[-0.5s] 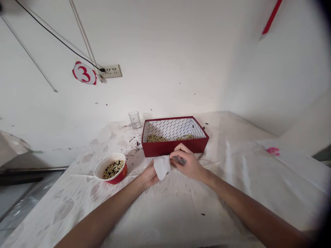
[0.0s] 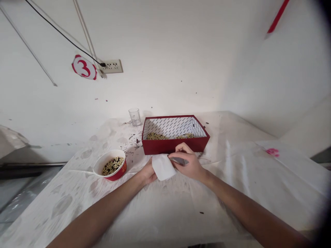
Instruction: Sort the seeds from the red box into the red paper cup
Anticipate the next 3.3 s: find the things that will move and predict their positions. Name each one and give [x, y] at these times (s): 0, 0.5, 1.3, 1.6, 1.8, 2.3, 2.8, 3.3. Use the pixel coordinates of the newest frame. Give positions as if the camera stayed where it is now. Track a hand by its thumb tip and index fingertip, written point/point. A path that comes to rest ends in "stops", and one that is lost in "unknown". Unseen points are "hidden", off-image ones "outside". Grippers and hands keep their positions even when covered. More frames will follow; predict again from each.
white tissue: [163, 167] [166, 163] stops

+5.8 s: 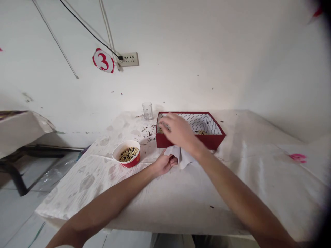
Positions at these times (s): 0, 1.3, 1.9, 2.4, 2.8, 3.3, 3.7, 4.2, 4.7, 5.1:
white tissue: [179, 156] [176, 152] [176, 156] [175, 152] [174, 152] [178, 150] [175, 150] [177, 150] [176, 150] [178, 148]
left hand: [179, 150]/[173, 153] [178, 151]/[175, 152] [178, 153]/[179, 154] [176, 149]/[177, 150] [176, 148]/[179, 146] [179, 149]/[179, 151] [180, 152]/[179, 145] [182, 151]/[181, 153] [180, 153]/[180, 147] [180, 150]/[182, 150]
right hand: [162, 125]/[158, 124] [201, 137]/[203, 136] [202, 137]/[201, 136] [197, 122]/[199, 124] [183, 143]/[181, 143] [185, 149]/[182, 146] stops

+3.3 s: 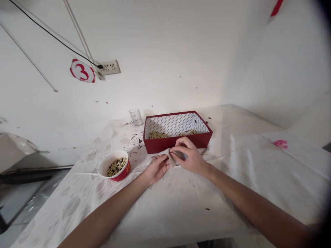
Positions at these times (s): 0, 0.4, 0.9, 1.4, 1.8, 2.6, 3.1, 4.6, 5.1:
white tissue: [168, 156] [165, 156] [167, 155] [166, 156] [168, 154] [169, 159] [168, 161] [165, 167] [174, 160]
left hand: [169, 155]/[169, 156] [170, 158]/[169, 150] [172, 157]/[171, 159] [170, 158]/[170, 152] [170, 155]/[172, 155] [172, 161]/[170, 160] [171, 161]/[170, 153] [165, 153]/[168, 150] [169, 159]/[167, 155]
right hand: [175, 154]/[171, 152] [176, 157]/[171, 154] [176, 156]/[172, 153] [176, 157]/[172, 154] [175, 155]/[172, 152] [174, 160]/[172, 156] [173, 160]/[170, 157] [140, 144]/[136, 143] [183, 138]/[180, 137]

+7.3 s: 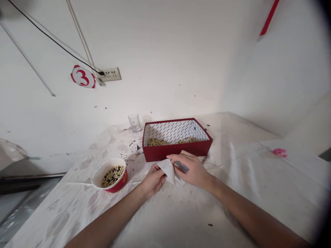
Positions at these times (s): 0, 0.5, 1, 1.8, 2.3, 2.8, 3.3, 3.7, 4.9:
small dark seed: hidden [171, 158] [170, 160] [170, 158] [170, 159] [170, 159] [172, 159] [171, 159] [121, 160]
right hand: [176, 164]/[167, 157] [176, 163]/[172, 162] [176, 164]/[172, 162] [175, 164]/[171, 162] [175, 164]/[171, 164] [175, 163]/[173, 164] [176, 164]/[172, 162] [175, 164]/[173, 165] [123, 159]/[124, 160]

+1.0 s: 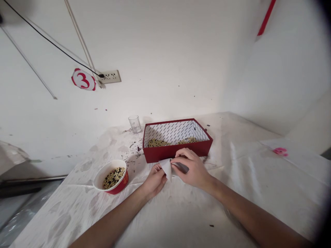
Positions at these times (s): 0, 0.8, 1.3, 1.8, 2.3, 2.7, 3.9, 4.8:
white tissue: [167, 168] [166, 167] [167, 169] [168, 168] [168, 168] [169, 169] hidden [177, 170]
small dark seed: [171, 161] [170, 159] [170, 160] [170, 160] [172, 160] [171, 160] [121, 161] hidden
right hand: [176, 165]/[172, 163] [175, 165]/[171, 163] [175, 165]/[171, 165] [175, 163]/[173, 165] [176, 164]/[173, 163] [176, 165]/[174, 166] [124, 161]/[125, 161] [175, 153]/[174, 154]

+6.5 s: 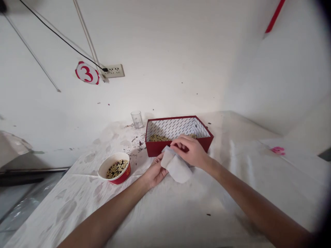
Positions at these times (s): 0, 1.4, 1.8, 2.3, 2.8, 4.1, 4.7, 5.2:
white tissue: [175, 166] [177, 173] [177, 173] [174, 171] hidden [181, 171] stops
left hand: [171, 159]/[171, 153] [173, 160]/[174, 162] [173, 160]/[174, 159] [169, 156]/[171, 156] unknown
right hand: [172, 142]/[171, 142] [177, 160]/[174, 159] [176, 159]/[174, 159] [166, 155]/[163, 153] [135, 147]/[132, 148] [171, 149]/[170, 149] [171, 149]/[169, 149] [165, 126]/[164, 127]

